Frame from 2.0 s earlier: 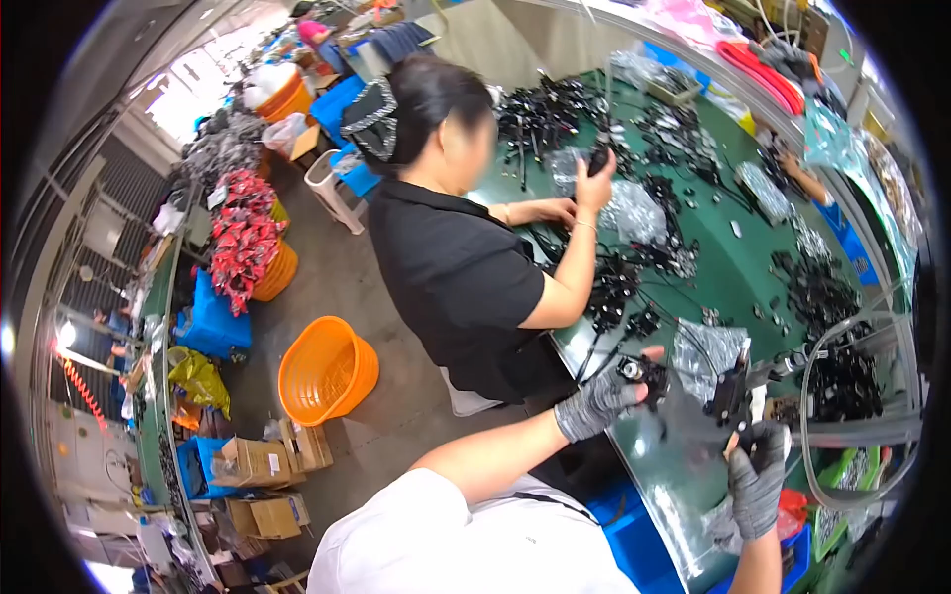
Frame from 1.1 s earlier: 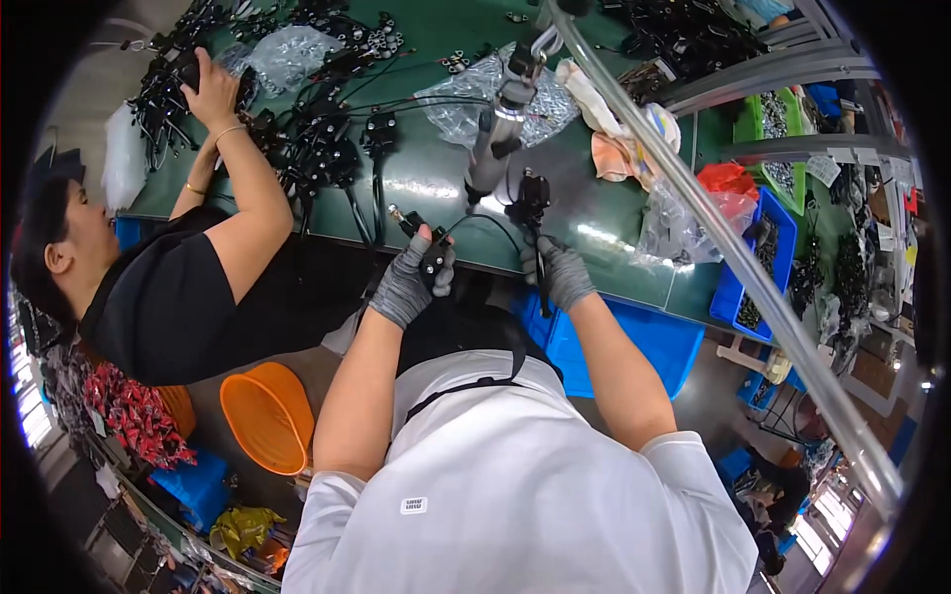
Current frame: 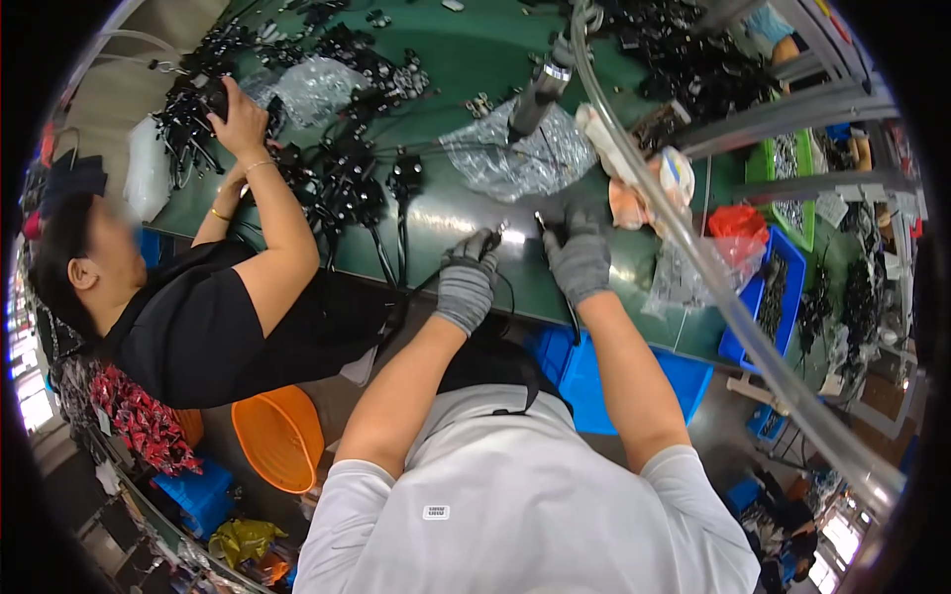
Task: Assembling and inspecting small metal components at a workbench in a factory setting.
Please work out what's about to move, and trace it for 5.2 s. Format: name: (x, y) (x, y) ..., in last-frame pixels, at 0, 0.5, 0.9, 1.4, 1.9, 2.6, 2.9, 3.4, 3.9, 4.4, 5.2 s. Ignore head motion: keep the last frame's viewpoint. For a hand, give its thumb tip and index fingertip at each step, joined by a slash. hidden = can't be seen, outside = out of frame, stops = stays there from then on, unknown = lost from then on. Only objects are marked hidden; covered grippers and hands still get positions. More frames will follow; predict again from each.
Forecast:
black brake lever with cable: (487, 244) (508, 242) (515, 239) (505, 226) (505, 226) (505, 226) (505, 226) (505, 226) (505, 226) (505, 226) hidden
black brake lever with cable: (554, 233) (535, 223) stops
small black clamp: hidden hidden hidden hidden hidden (483, 109) (495, 89) (465, 122) (455, 192) (465, 226) (475, 225)
left hand: (490, 261)/(490, 237) (494, 225)/(489, 233) (489, 216)/(495, 223) (457, 199)/(470, 226) (404, 203)/(434, 200) (455, 196)/(465, 194) (444, 161)/(453, 159) (462, 129)/(465, 118) (459, 201)/(464, 187) (456, 231)/(469, 221) (466, 221)/(486, 210)
right hand: (546, 235)/(573, 213) (574, 207)/(580, 193) (521, 295)/(523, 276) (486, 159)/(493, 150) (497, 95)/(493, 84) (491, 107)/(488, 99) (489, 93)/(494, 82) (495, 110)/(497, 97) (524, 159)/(536, 148) (518, 157)/(526, 149) (487, 188)/(486, 187)

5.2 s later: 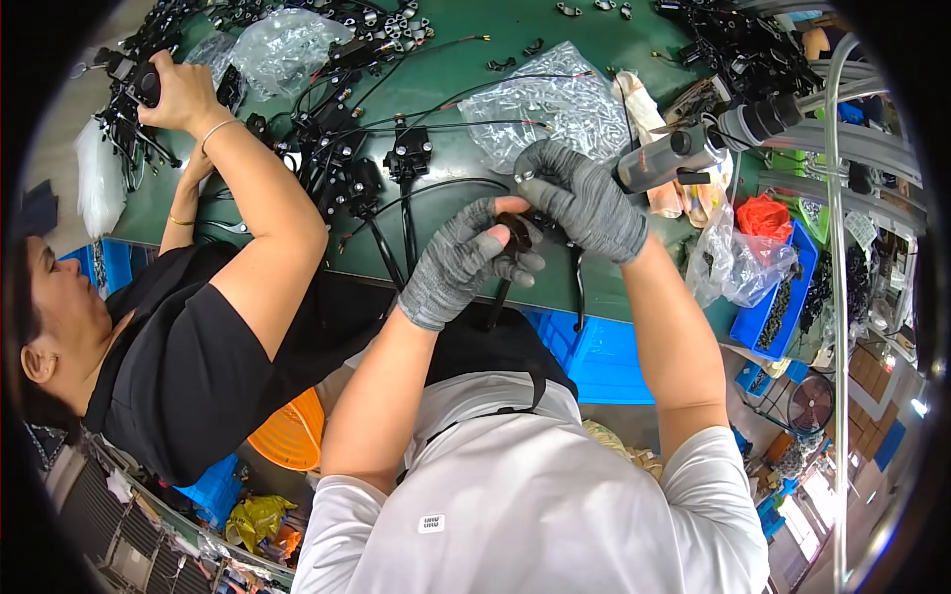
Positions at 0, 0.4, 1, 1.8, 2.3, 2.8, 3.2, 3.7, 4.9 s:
small black clamp: (514, 233) (518, 223) (506, 217) (569, 209) (547, 209) (567, 222) (552, 227) stops
silver bolts: (523, 177) (531, 200) (518, 206) (570, 200) (565, 207) (561, 213) (558, 218) (564, 223) (565, 232)
left hand: (506, 232)/(524, 211) (509, 233)/(532, 212) (519, 233)/(516, 215) (522, 217)/(516, 197) (524, 229)/(519, 205) (539, 233)/(532, 209) (536, 244)/(529, 217) (547, 245)/(542, 219) (541, 244)/(538, 219)
right hand: (528, 186)/(523, 180) (534, 209)/(527, 196) (520, 216)/(515, 203) (576, 220)/(579, 208) (551, 208)/(556, 201) (575, 225)/(580, 224) (556, 230)/(568, 232) (567, 231)/(575, 218) (571, 229)/(607, 195)

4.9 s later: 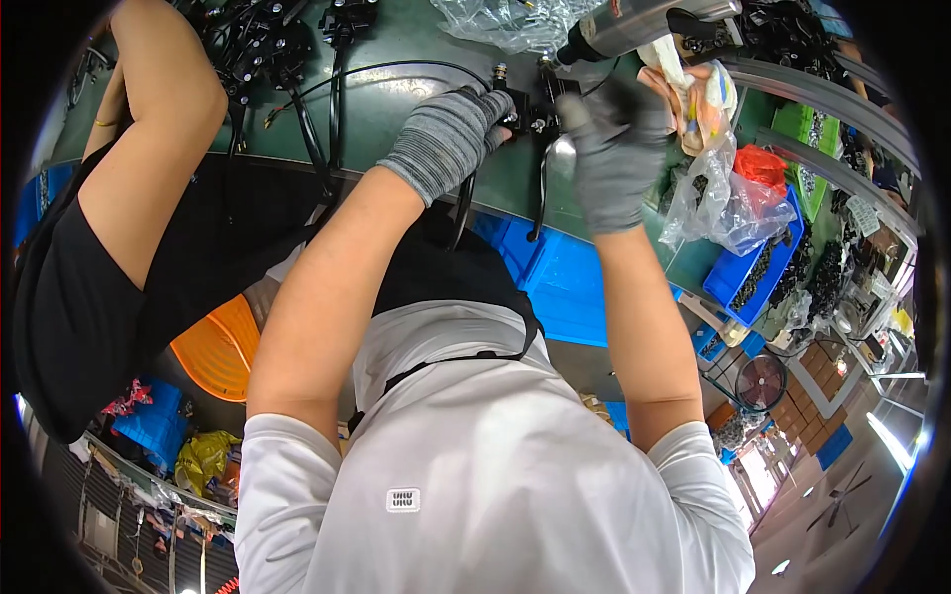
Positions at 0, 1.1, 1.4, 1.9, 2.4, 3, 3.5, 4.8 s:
black brake lever with cable: (513, 108) (514, 106) (513, 108) (513, 110) (518, 115) (497, 98) (372, 30) (372, 30)
hanging pneumatic screwdriver: (624, 25) (642, 109) (620, 108) (609, 105) (597, 90) (650, 88) outside outside
small black clamp: (526, 114) (526, 114) (524, 116) (526, 116) (531, 123) (511, 103) (397, 36) hidden
left hand: (502, 131)/(502, 104) (506, 127)/(502, 104) (509, 129)/(503, 104) (504, 130)/(499, 102) (506, 128)/(501, 100) (486, 119)/(482, 95) (441, 125)/(454, 83) (459, 123)/(460, 93)
right hand: (546, 99)/(598, 70) (680, 56)/(679, 55) (674, 57)/(678, 55) (640, 51)/(648, 49) (647, 35)/(657, 31) (668, 37)/(672, 19) (595, 140)/(604, 137) outside

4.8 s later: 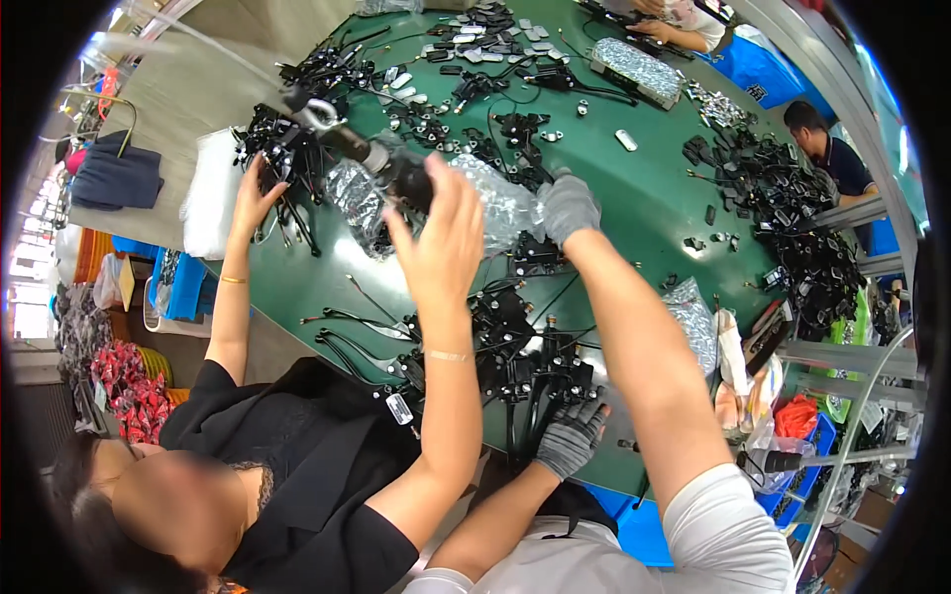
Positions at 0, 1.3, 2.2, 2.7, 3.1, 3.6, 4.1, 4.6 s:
black brake lever with cable: hidden (660, 409) (656, 429) stops
black brake lever with cable: (538, 181) (624, 411) stops
small black clamp: hidden hidden (664, 253) (695, 417) (649, 480) (618, 473) (597, 434) (595, 439)
left hand: (600, 430)/(603, 408) (612, 433)/(618, 411) (623, 447)/(616, 406) (608, 438)/(600, 423) (644, 492)/(647, 474) (614, 464)/(615, 465) (600, 441)/(604, 437) (597, 446)/(605, 434)
right hand: (543, 187)/(553, 185) (635, 447)/(650, 433) (667, 262)/(662, 250) (699, 427)/(703, 416) (662, 483)/(661, 473) (621, 488)/(628, 474) (655, 353)/(657, 340) (661, 338)/(659, 327)

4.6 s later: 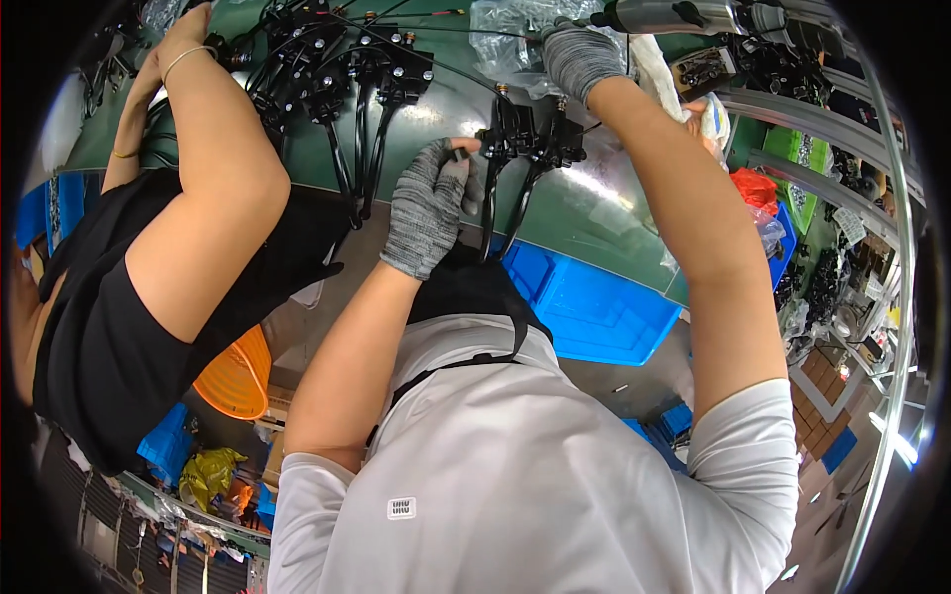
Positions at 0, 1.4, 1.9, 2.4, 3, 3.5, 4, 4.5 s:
hanging pneumatic screwdriver: (669, 15) (669, 15) (669, 15) (669, 15) (669, 15) (669, 15) (669, 15) (657, 91)
small black clamp: (459, 153) (531, 121) (522, 125) (537, 132) stops
left hand: (463, 160)/(474, 146) (511, 145)/(514, 121) (512, 147)/(513, 118) (511, 149)/(513, 123) (514, 148)/(510, 118) (513, 148)/(515, 120) (513, 150)/(512, 126) (524, 147)/(521, 123)
right hand: (553, 50)/(552, 43) (539, 117)/(540, 121) (528, 130)/(537, 114) (558, 141)/(546, 118) (524, 137)/(519, 121) (539, 142)/(539, 124) (576, 117)/(609, 96) (672, 35)/(685, 34)

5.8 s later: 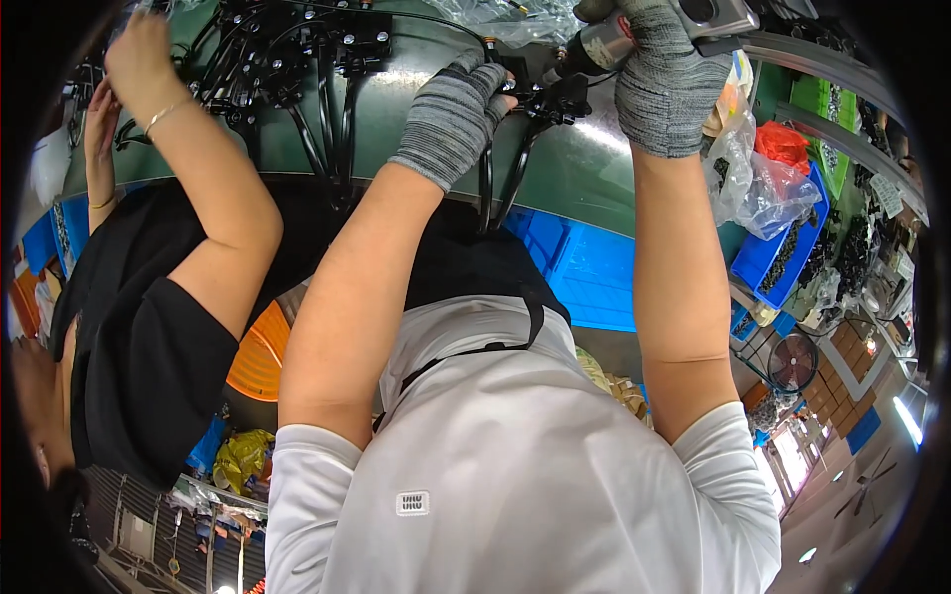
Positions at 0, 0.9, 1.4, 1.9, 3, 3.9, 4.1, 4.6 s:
black brake lever with cable: (560, 101) (560, 101) (560, 101) (560, 101) (560, 101) (572, 103) (571, 103) (510, 86)
black brake lever with cable: (511, 80) (514, 80) (516, 82) (478, 67) (414, 64) (408, 47) stops
hanging pneumatic screwdriver: (617, 39) (604, 44) (581, 32) (653, 30) (761, 172) stops
small black clamp: (526, 91) (529, 89) (529, 87) (494, 74) hidden (424, 53) (424, 53) hidden
small black clamp: hidden hidden hidden hidden hidden (590, 37) (611, 84) (608, 78)
left hand: (512, 103)/(504, 79) (513, 105)/(507, 80) (519, 102)/(506, 72) (479, 95)/(475, 69) (475, 135)/(475, 103) (571, 125)/(567, 77) (573, 127)/(565, 82) (511, 116)/(501, 81)
right hand: outside outside outside outside outside (590, 59)/(621, 48) (610, 111)/(635, 95) (607, 101)/(627, 86)

